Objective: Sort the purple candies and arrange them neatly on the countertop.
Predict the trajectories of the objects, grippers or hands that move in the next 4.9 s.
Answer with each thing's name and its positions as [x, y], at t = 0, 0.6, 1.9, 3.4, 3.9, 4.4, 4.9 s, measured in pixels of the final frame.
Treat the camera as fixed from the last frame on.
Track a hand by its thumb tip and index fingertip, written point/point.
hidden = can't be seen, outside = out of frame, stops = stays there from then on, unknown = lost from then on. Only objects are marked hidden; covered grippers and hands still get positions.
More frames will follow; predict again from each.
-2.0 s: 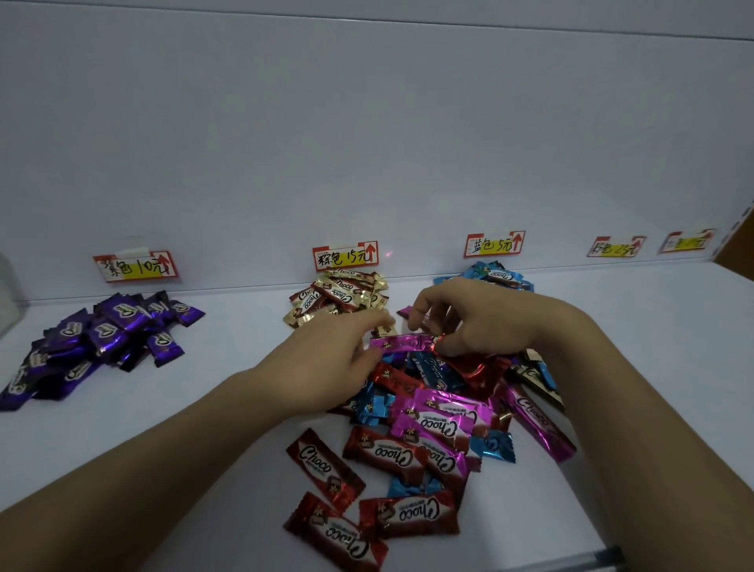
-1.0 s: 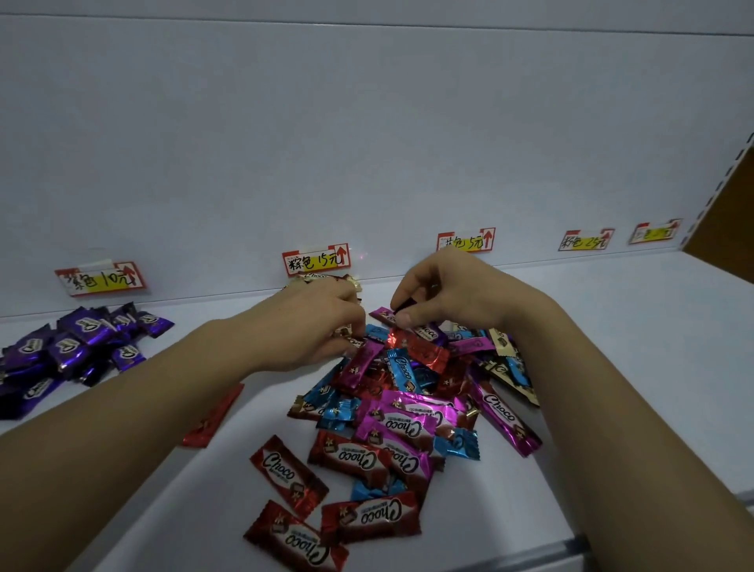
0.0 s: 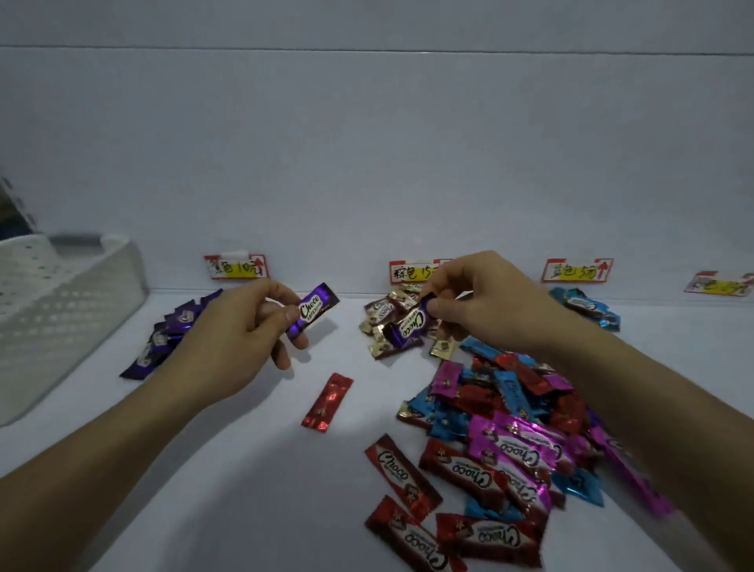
purple candy: [311, 310] [177, 320] hidden hidden hidden hidden hidden
purple candy: [409, 324] [249, 305] hidden hidden hidden hidden hidden
blue candy: hidden hidden hidden [503, 304] [557, 307] hidden hidden
blue candy: [512, 393] hidden [510, 397] [590, 305] [594, 316] hidden hidden
purple candy: hidden hidden hidden [648, 383] [648, 383] [648, 383] [665, 355]
left hand: [291, 305]/[302, 307] [167, 319]/[162, 329] [450, 399]/[435, 375] [486, 301]/[490, 299] [556, 300]/[543, 299] [515, 326]/[534, 327] [676, 395]/[664, 389]
right hand: [430, 305]/[425, 309] [250, 293]/[249, 294] [529, 401]/[472, 387] [608, 308]/[609, 307] [597, 297]/[615, 306] [601, 338]/[606, 346] [653, 354]/[644, 352]

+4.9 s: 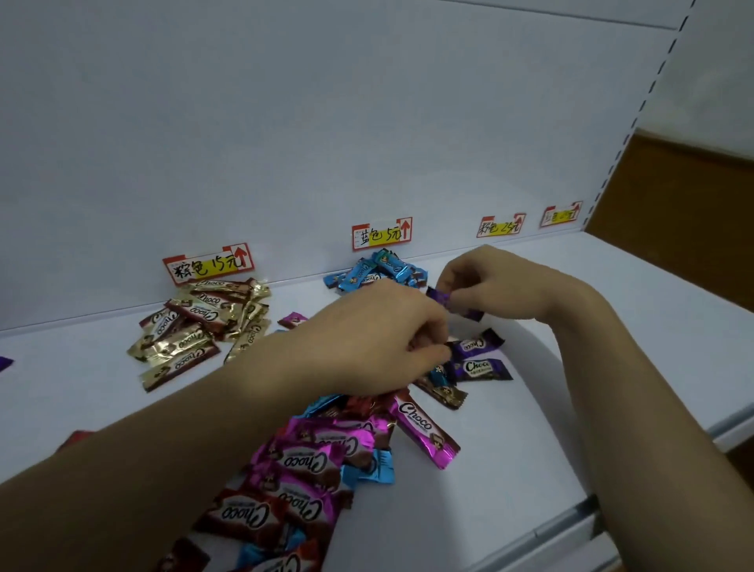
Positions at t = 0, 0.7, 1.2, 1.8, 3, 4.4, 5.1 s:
purple candy: [474, 346] [351, 315] outside outside hidden hidden hidden
purple candy: [454, 303] [389, 253] [48, 335] outside hidden hidden hidden
blue candy: hidden hidden hidden hidden hidden [281, 444] [373, 268]
left hand: [453, 343]/[448, 338] [346, 293]/[323, 329] outside outside [242, 463]/[258, 409] [188, 409]/[202, 421] [286, 291]/[286, 291]
right hand: [446, 304]/[439, 304] [399, 250]/[405, 254] [93, 330]/[97, 332] outside [277, 469]/[269, 430] [257, 411]/[252, 409] [382, 270]/[389, 262]

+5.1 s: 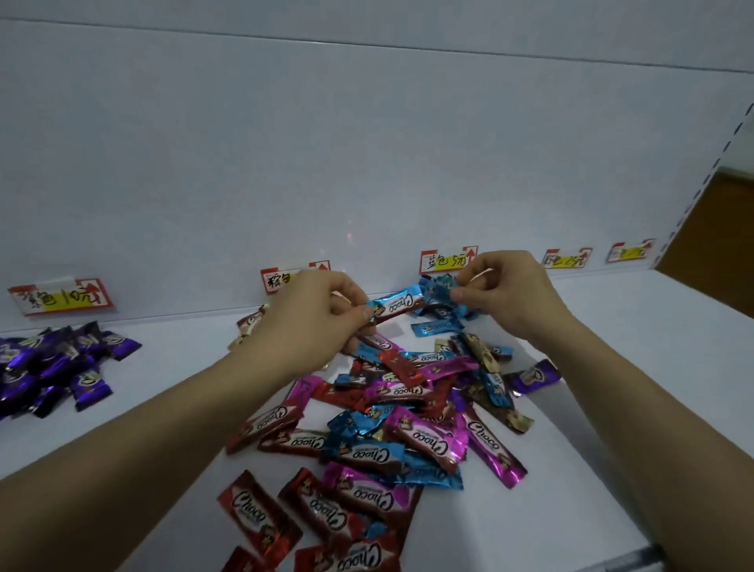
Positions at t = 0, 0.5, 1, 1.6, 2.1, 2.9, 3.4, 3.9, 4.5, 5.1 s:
blue candy: [397, 303] [428, 291] hidden hidden hidden hidden hidden hidden hidden hidden
blue candy: [442, 291] [458, 291] hidden hidden hidden hidden hidden hidden hidden hidden
blue candy: hidden hidden hidden [346, 419] [345, 394] [434, 294] hidden hidden hidden hidden
blue candy: hidden hidden hidden [377, 412] [387, 389] [459, 262] [446, 277] stops
blue candy: hidden hidden hidden hidden hidden hidden hidden [379, 372] [366, 392] [374, 381]
blue candy: hidden hidden hidden hidden hidden hidden hidden hidden [389, 380] [414, 337]
left hand: [368, 306]/[368, 306] [425, 290]/[409, 287] [351, 370]/[358, 371] [363, 430]/[350, 410] [331, 388]/[334, 390] [421, 287]/[418, 287] [396, 296]/[398, 291] [378, 351]/[393, 343] [359, 400]/[375, 362] [349, 367]/[363, 360]
right hand: [451, 294]/[458, 287] [471, 284]/[469, 278] [423, 320]/[414, 311] [393, 411]/[363, 376] [398, 383]/[391, 369] [483, 262]/[475, 261] [460, 268]/[462, 256] [419, 347]/[396, 352] [396, 382]/[395, 375] [428, 329]/[414, 332]

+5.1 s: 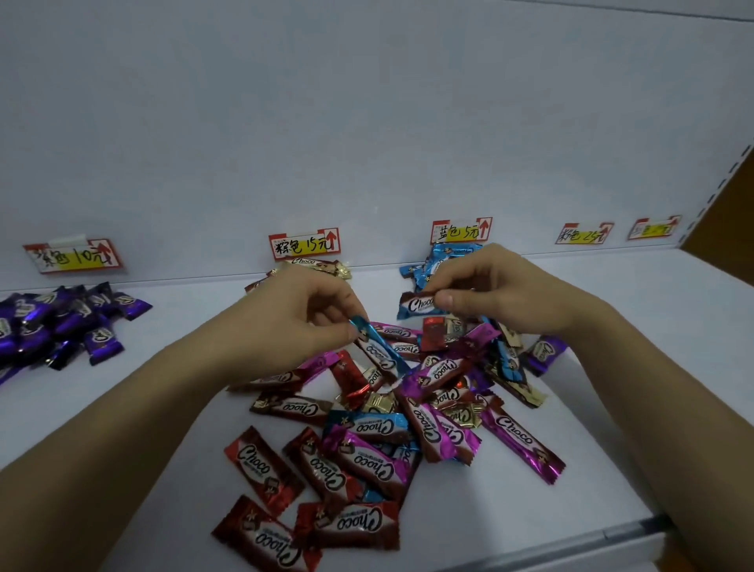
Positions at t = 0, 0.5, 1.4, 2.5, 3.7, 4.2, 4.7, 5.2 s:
blue candy: [379, 347] [430, 264] hidden hidden hidden hidden hidden hidden
blue candy: [422, 305] [465, 239] [464, 252] [464, 252] hidden hidden hidden hidden
blue candy: hidden hidden hidden hidden [431, 262] [449, 266] hidden hidden
blue candy: [508, 357] [508, 357] [508, 357] [525, 352] [463, 246] [460, 254] stops
gold and brown candy: hidden [506, 320] [506, 320] [506, 320] [506, 320] [505, 313] [531, 321] [565, 300]
gold and brown candy: [518, 387] [518, 387] [518, 387] [518, 387] [518, 387] [518, 387] [518, 387] [559, 344]
left hand: [355, 332]/[368, 325] [417, 259]/[410, 263] [447, 328]/[470, 321] [480, 329]/[500, 309] [413, 253]/[396, 277] [475, 318]/[477, 307] [519, 356]/[524, 346] [548, 357]/[541, 349]
right hand: [436, 298]/[421, 300] [482, 239]/[482, 236] [491, 331]/[513, 327] [528, 329]/[520, 331] [476, 242]/[485, 239] [484, 290]/[501, 297] [509, 314]/[520, 317] [555, 288]/[565, 297]

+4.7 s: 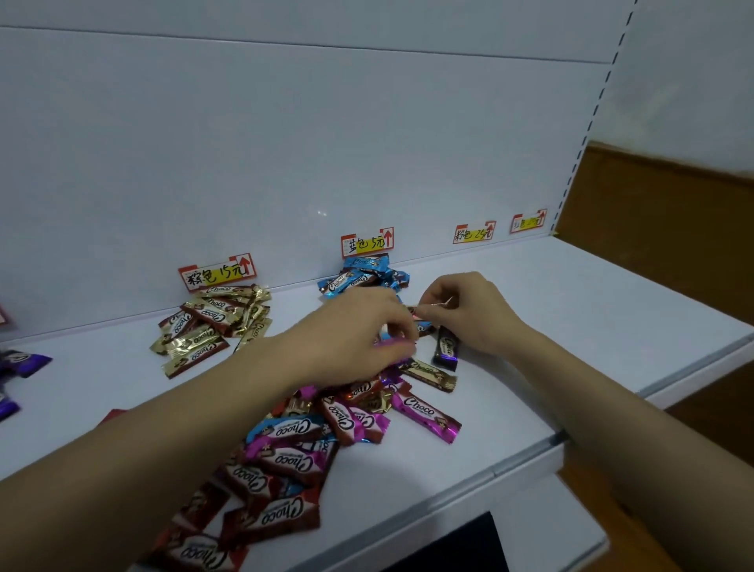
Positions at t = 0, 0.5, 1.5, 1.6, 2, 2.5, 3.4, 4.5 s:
gold and brown candy: [422, 311] [437, 287] [216, 295] [206, 298] hidden hidden hidden hidden
gold and brown candy: [428, 375] [444, 328] [176, 320] [172, 317] hidden hidden hidden hidden
gold and brown candy: [226, 427] [226, 427] [226, 427] [226, 427] [226, 427] [236, 419] [175, 325] [175, 327]
gold and brown candy: hidden hidden hidden hidden [292, 384] [291, 384] [210, 308] [190, 321]
left hand: [416, 343]/[422, 334] [434, 339]/[427, 333] [170, 314]/[157, 325] [176, 316]/[163, 322] [224, 442]/[245, 413] [227, 413]/[237, 416] [156, 318]/[156, 312] [246, 401]/[265, 379]
right hand: [412, 309]/[421, 310] [437, 281]/[448, 287] [219, 292]/[240, 283] [214, 295]/[241, 287] [293, 367]/[274, 371] [299, 380]/[285, 373] [245, 299]/[244, 298] [280, 369]/[277, 363]

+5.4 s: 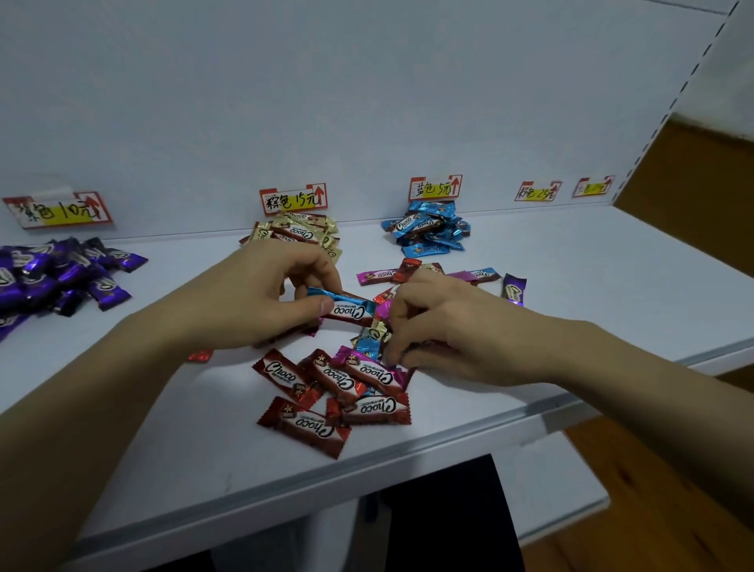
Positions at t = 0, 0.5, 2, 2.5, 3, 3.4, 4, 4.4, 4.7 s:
blue candy: [343, 308] [337, 284] [409, 227] [408, 228] [408, 228] [408, 228] hidden hidden hidden
blue candy: [369, 346] [378, 353] [436, 210] [439, 209] [439, 209] hidden hidden hidden hidden
purple candy: hidden hidden hidden hidden [416, 265] [337, 241] outside outside outside
purple candy: hidden hidden [457, 308] [457, 308] [452, 293] [416, 257] [98, 238] [20, 246] [15, 246]
left hand: [335, 301]/[343, 294] [327, 278]/[334, 269] [393, 216]/[393, 213] [425, 269]/[425, 264] [419, 265]/[427, 262] [316, 218]/[316, 220] outside outside outside
right hand: [401, 360]/[383, 358] [395, 356]/[389, 338] [439, 196]/[445, 197] [457, 295]/[449, 289] [461, 291]/[451, 272] [444, 233]/[431, 230] [132, 225]/[126, 230] [55, 246]/[62, 251] [82, 244]/[91, 238]

